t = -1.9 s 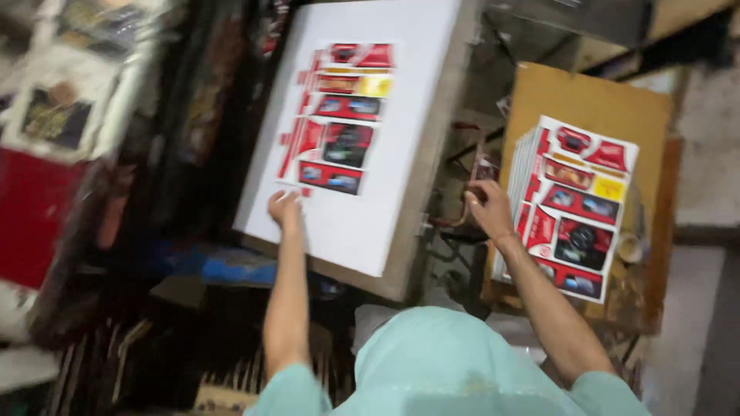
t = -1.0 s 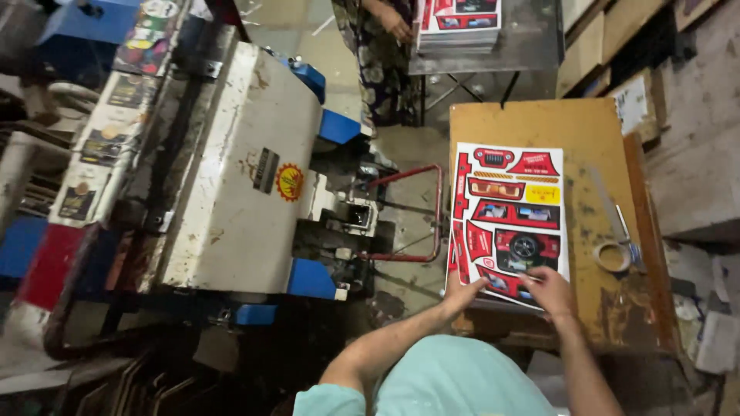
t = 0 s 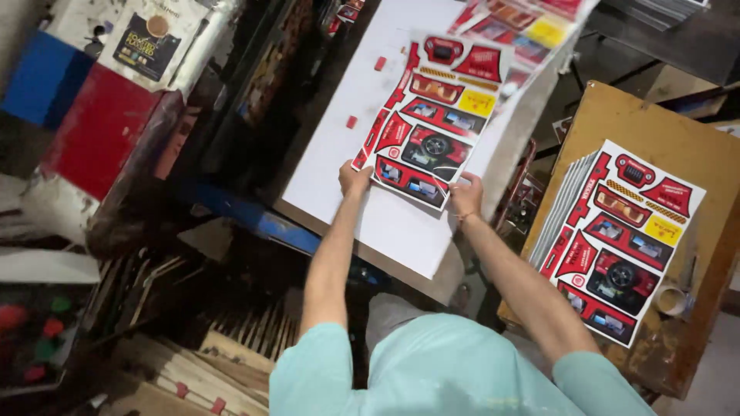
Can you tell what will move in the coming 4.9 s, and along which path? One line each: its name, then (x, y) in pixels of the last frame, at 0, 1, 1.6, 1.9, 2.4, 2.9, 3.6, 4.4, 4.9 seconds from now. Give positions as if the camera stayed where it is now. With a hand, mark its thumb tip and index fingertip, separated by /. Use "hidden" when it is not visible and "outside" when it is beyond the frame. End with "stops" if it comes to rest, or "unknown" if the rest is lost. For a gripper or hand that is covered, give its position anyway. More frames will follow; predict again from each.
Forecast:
red car sticker sheet: (437, 121) hidden hidden hidden (485, 30) hidden hidden hidden hidden
red car sticker sheet: (624, 240) (615, 269) (600, 251) (586, 220) (442, 128) (411, 127) hidden hidden outside
red car sticker sheet: hidden hidden hidden (614, 251) (614, 251) (614, 251) (620, 261) (574, 220) (429, 129)
left hand: (372, 168)/(365, 166) (455, 256)/(449, 242) (557, 300)/(551, 287) (569, 280)/(567, 266) (379, 186)/(372, 182) (353, 180)/(349, 181) (508, 288)/(508, 274) (558, 265)/(559, 245) (369, 182)/(364, 179)
right hand: (452, 186)/(461, 174) (525, 298)/(539, 301) (592, 325)/(605, 323) (579, 307)/(568, 281) (461, 209)/(466, 195) (453, 197)/(452, 185) (544, 290)/(551, 293) (562, 287)/(555, 266) (446, 208)/(452, 196)

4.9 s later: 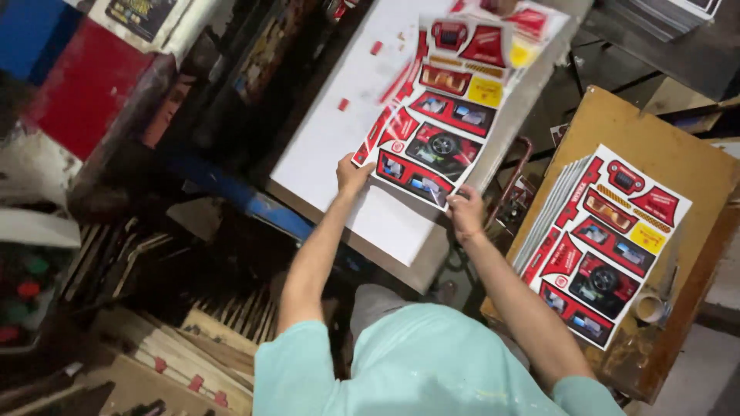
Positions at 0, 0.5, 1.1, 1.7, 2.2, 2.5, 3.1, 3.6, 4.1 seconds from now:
red car sticker sheet: (439, 116) (420, 104) hidden hidden outside stops
red car sticker sheet: (609, 245) (609, 245) (610, 254) (600, 248) (504, 97) (422, 95) outside stops
left hand: (374, 164)/(369, 160) (351, 154)/(345, 152) (501, 261)/(501, 251) (576, 290)/(570, 278) (414, 169)/(412, 160) (366, 136)/(356, 128) (336, 144)/(324, 141) (507, 237)/(504, 225) (561, 260)/(554, 250)
right hand: (449, 196)/(456, 185) (466, 187)/(468, 175) (534, 273)/(540, 277) (593, 317)/(605, 311) (513, 207)/(516, 185) (439, 163)/(448, 151) (511, 193)/(521, 184) (535, 258)/(540, 264) (592, 292)/(601, 285)

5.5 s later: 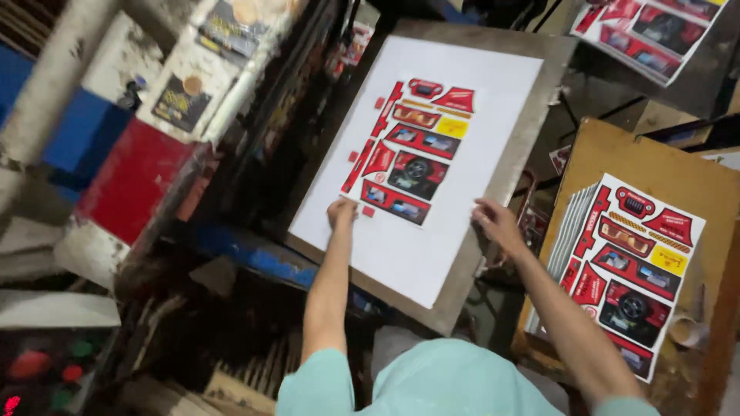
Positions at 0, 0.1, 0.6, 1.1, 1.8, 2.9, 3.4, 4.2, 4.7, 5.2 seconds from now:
red car sticker sheet: (410, 150) (658, 29) (658, 29) (658, 29) (658, 29) (658, 29) (658, 29) (658, 29) hidden hidden
red car sticker sheet: (630, 272) (630, 272) (643, 297) (635, 281) (496, 158) hidden hidden outside stops
red car sticker sheet: hidden hidden hidden hidden (653, 283) (644, 282) (659, 288) (520, 153) (432, 150) outside
left hand: (356, 200)/(353, 199) (348, 209)/(338, 207) (508, 289)/(505, 280) (588, 324)/(581, 311) (420, 217)/(415, 209) (424, 250)/(419, 240) (593, 359)/(593, 335) (431, 213)/(429, 207) (380, 194)/(370, 191) (374, 218)/(368, 210)
right hand: (475, 213)/(475, 202) (517, 236)/(521, 223) (555, 311)/(563, 315) (621, 340)/(636, 331) (514, 246)/(515, 223) (544, 310)/(564, 313) (581, 319)/(576, 310) (524, 244)/(523, 227) (458, 213)/(461, 201) (555, 281)/(573, 286)

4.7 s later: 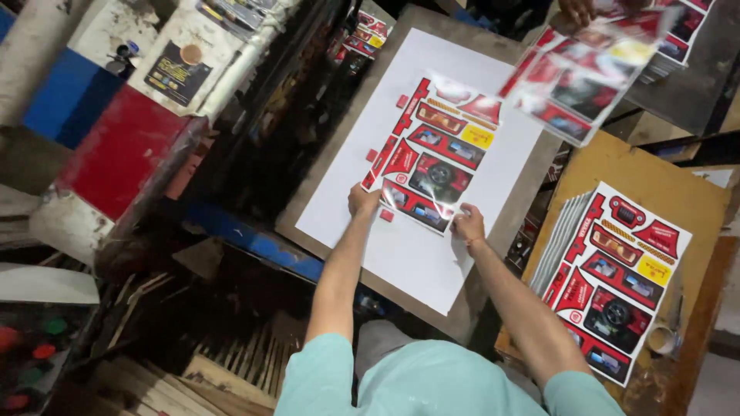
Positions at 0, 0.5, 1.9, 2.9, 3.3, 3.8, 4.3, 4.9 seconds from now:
red car sticker sheet: (437, 153) outside stops
red car sticker sheet: (615, 281) (631, 282) (535, 159) (392, 121) stops
red car sticker sheet: hidden hidden (636, 285) (636, 285) (636, 283) (613, 272) (563, 171) (432, 137)
left hand: (380, 191)/(370, 188) (373, 218)/(367, 209) (457, 220)/(457, 212) (355, 201)/(349, 193) (506, 270)/(505, 259) (575, 307)/(565, 292) (498, 236)/(494, 219) (376, 175)/(369, 176)
right hand: (457, 216)/(460, 205) (547, 293)/(564, 299) (538, 257)/(536, 236) (542, 259)/(552, 258) (547, 296)/(553, 300) (594, 333)/(606, 327) (558, 275)/(558, 252) (457, 203)/(460, 188)

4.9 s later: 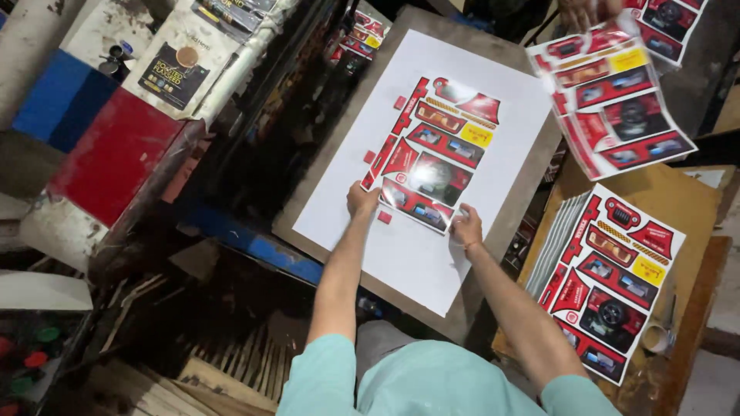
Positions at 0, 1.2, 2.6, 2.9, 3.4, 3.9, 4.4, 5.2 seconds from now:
red car sticker sheet: (434, 153) hidden (689, 43) (689, 43) (689, 43) (689, 43) (689, 43) hidden
red car sticker sheet: (609, 281) (598, 289) (449, 149) (682, 8) stops
red car sticker sheet: hidden hidden (629, 284) (629, 284) (626, 300) (627, 294) (554, 177) (425, 124)
left hand: (378, 190)/(371, 190) (574, 355)/(569, 333) (393, 182)/(380, 180) (352, 195)/(343, 187) (506, 304)/(508, 294) (575, 319)/(568, 309) (458, 226)/(454, 211) (358, 171)/(350, 167)
right hand: (456, 221)/(460, 206) (573, 336)/(569, 326) (470, 219)/(473, 202) (523, 248)/(526, 240) (531, 313)/(536, 316) (596, 350)/(604, 340) (539, 267)/(540, 244) (468, 206)/(469, 192)

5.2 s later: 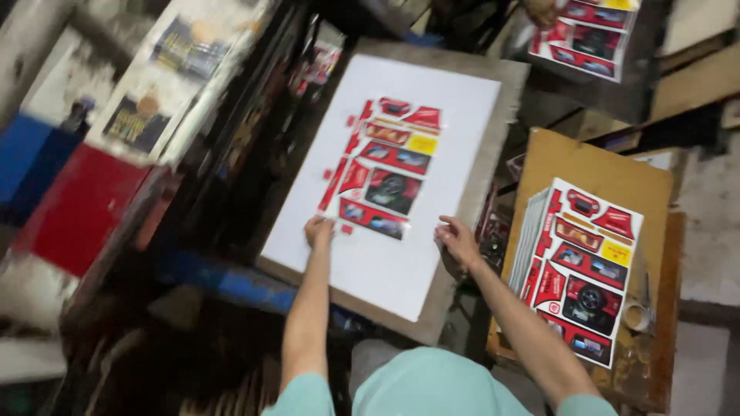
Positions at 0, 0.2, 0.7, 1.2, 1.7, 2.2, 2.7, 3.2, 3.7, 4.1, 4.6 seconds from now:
red car sticker sheet: (384, 165) (561, 13) stops
red car sticker sheet: (582, 268) (582, 268) (582, 285) (572, 266) (478, 176) (393, 167) (341, 164) stops
red car sticker sheet: hidden hidden hidden hidden (579, 268) (579, 268) (579, 268) (581, 280) (576, 271) (520, 175) (382, 162)
left hand: (332, 218)/(324, 215) (323, 241)/(314, 234) (492, 307)/(489, 296) (538, 306)/(523, 291) (433, 242)/(426, 226) (351, 208)/(344, 210) (316, 244)/(308, 237) (492, 307)/(491, 298) (547, 309)/(543, 299) (447, 240)/(444, 226) (343, 207)/(337, 206)
right hand: (441, 232)/(439, 218) (505, 261)/(510, 258) (523, 316)/(526, 318) (583, 345)/(592, 334) (507, 271)/(502, 251) (426, 235)/(426, 215) (500, 271)/(509, 270) (510, 306)/(517, 306) (581, 334)/(592, 326) (523, 265)/(515, 244) (417, 210)/(421, 200)

